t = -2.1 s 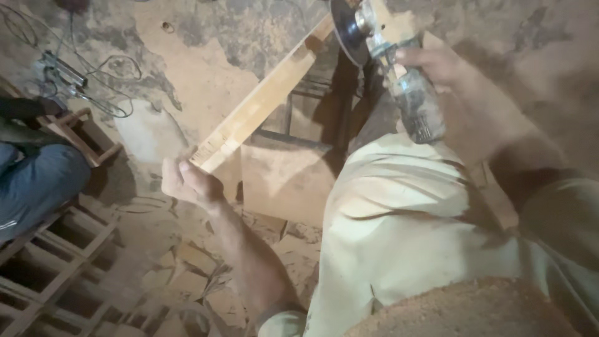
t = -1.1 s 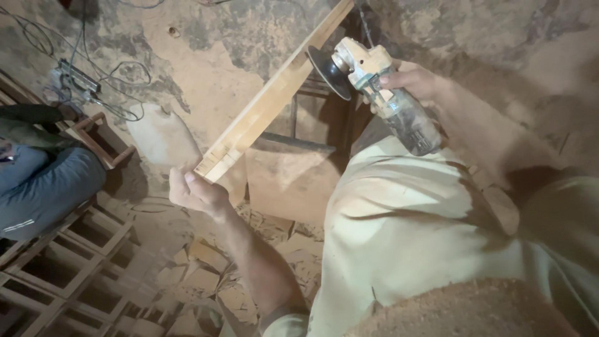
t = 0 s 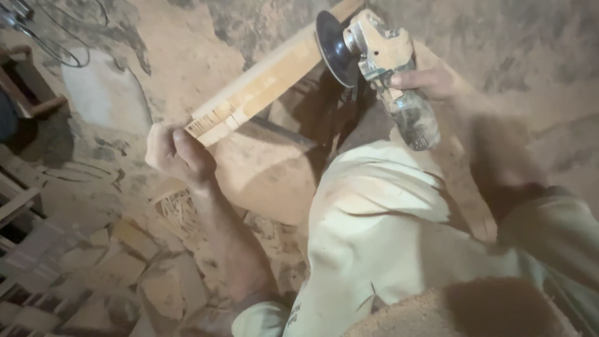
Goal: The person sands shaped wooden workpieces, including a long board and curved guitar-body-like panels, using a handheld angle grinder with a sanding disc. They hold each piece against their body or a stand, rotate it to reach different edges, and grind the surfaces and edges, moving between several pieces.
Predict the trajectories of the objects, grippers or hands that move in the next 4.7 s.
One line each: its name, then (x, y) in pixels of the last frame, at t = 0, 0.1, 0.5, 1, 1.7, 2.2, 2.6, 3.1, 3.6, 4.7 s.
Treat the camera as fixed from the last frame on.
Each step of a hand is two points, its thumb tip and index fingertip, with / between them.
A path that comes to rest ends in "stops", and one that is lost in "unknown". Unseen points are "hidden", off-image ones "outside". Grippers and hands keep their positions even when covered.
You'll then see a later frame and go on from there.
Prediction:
curved wooden panel: (273, 75) (275, 72) (274, 74) (272, 75) (251, 97) (267, 83) (272, 82) (266, 78) (253, 87) (259, 104)
angle grinder with sanding disc: (388, 75) (391, 71) (393, 64) (394, 60) (360, 58) (400, 49) (408, 52) (399, 59) (409, 33) (382, 96)
left hand: (180, 128)/(187, 124) (178, 129)/(185, 124) (179, 128)/(187, 126) (181, 128)/(188, 118) (202, 116)/(204, 111) (199, 120)/(202, 114) (192, 127)/(199, 121) (193, 118)/(197, 109) (194, 112)/(200, 107) (177, 156)/(185, 140)
right hand: (393, 83)/(370, 54) (392, 78)/(371, 49) (392, 71)/(372, 34) (391, 71)/(374, 27) (366, 104)/(353, 7) (397, 85)/(387, 29) (402, 73)/(388, 27) (396, 80)/(375, 29) (400, 57)/outside (366, 121)/(368, 62)

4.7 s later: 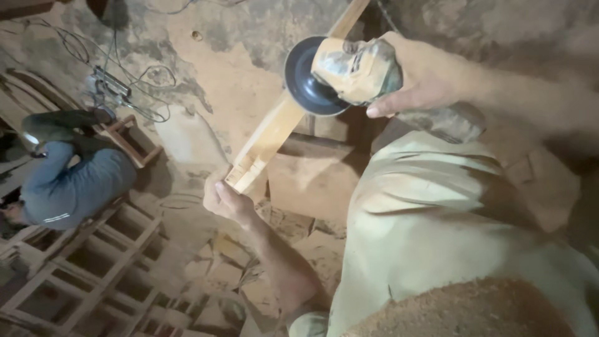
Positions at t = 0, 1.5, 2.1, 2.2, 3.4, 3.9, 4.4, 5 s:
curved wooden panel: (279, 122) (285, 116) (290, 112) (290, 110) (294, 97) (294, 100) (296, 111) (286, 109)
angle grinder with sanding disc: (386, 84) (396, 79) (400, 70) (402, 77) (421, 78) (414, 81) (437, 105) (447, 102)
left hand: (220, 182)/(227, 166) (217, 199)/(223, 177) (215, 202)/(222, 182) (215, 204)/(222, 184) (232, 193)/(236, 174) (225, 203)/(232, 182) (235, 227)/(243, 203) (239, 212)/(248, 191)
right hand: (374, 114)/(365, 56) (388, 104)/(372, 67) (387, 72)/(371, 50) (396, 71)/(379, 48) (430, 80)/(402, 69) (418, 71)/(397, 70) (449, 92)/(424, 109) (465, 89)/(433, 103)

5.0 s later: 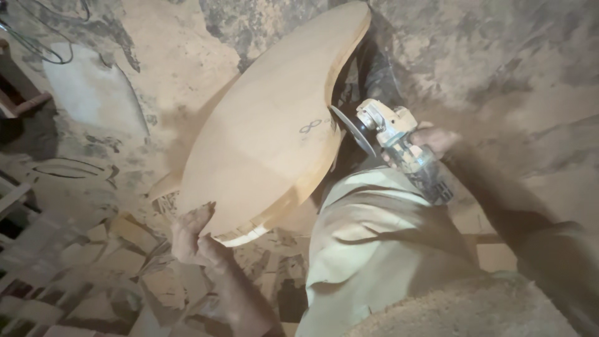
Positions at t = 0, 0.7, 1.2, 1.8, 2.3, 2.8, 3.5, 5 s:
curved wooden panel: (269, 126) (262, 134) (257, 139) (260, 131) (245, 102) (226, 90) (226, 93) (231, 91)
angle grinder with sanding disc: (398, 145) (397, 142) (396, 136) (395, 132) (361, 116) (334, 114) (333, 111) (339, 101)
left hand: (202, 234)/(208, 205) (204, 218)/(209, 195) (207, 211)/(212, 193) (196, 202)/(203, 183) (115, 178)/(135, 158) (64, 155)/(93, 137) (67, 162)/(95, 144) (73, 164)/(99, 146)
right hand: (415, 140)/(386, 142) (415, 143)/(382, 139) (417, 140)/(385, 137) (413, 134)/(386, 124) (366, 119)/(351, 98) (336, 115)/(324, 95) (334, 112)/(320, 90) (337, 110)/(325, 75)

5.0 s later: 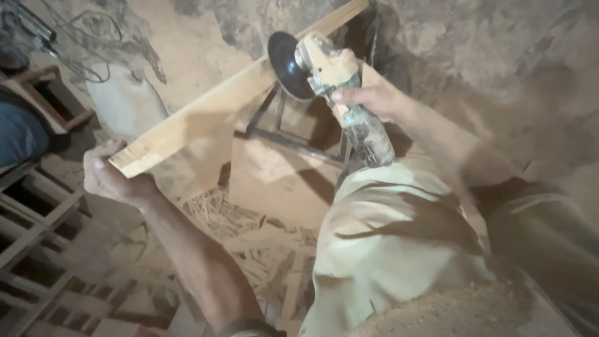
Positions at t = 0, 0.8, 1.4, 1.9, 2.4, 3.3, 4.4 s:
curved wooden panel: (234, 92) (234, 97) (230, 100) (233, 99) (227, 100) (228, 105) (228, 106)
angle grinder with sanding disc: (339, 92) (351, 97) (342, 94) (347, 92) (340, 90) (350, 90) (351, 87)
right hand: (336, 101)/(323, 67) (348, 98)/(340, 78) (336, 114)/(323, 66) (344, 93)/(334, 67) (336, 108)/(323, 61) (348, 98)/(333, 63) (341, 90)/(329, 56)

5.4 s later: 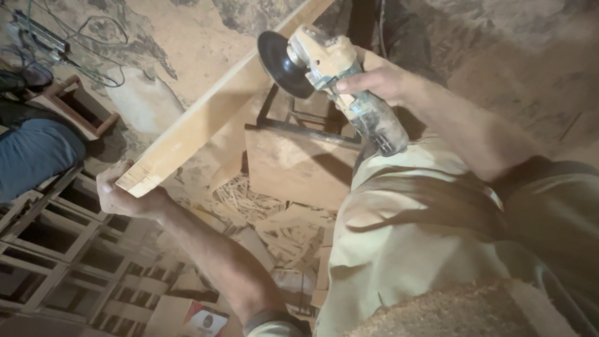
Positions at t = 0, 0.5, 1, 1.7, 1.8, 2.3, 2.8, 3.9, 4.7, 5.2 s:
angle grinder with sanding disc: (342, 82) (342, 77) (347, 69) (341, 74) (342, 67) (340, 77) (344, 64) (343, 67) (343, 68) (339, 72)
right hand: (342, 88)/(326, 56) (338, 80)/(326, 54) (343, 72)/(331, 41) (332, 77)/(327, 46) (334, 72)/(328, 40) (334, 82)/(322, 49) (336, 69)/(332, 33) (338, 70)/(326, 39) (335, 74)/(328, 39) (338, 79)/(322, 39)

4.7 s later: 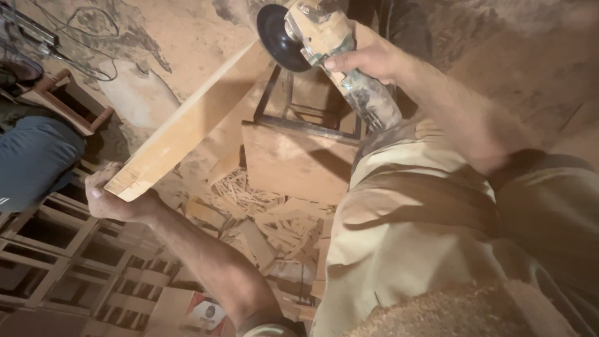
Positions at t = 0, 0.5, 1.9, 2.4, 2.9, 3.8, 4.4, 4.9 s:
curved wooden panel: (217, 97) (212, 96) hidden hidden (198, 105) (222, 98) stops
angle grinder with sanding disc: (337, 60) (333, 65) (364, 21) (367, 3) outside (365, 28) (336, 30) (427, 4)
right hand: (329, 66)/(322, 30) (332, 72)/(314, 30) (383, 5)/(351, 4) outside outside (352, 69)/outside (328, 77)/outside outside

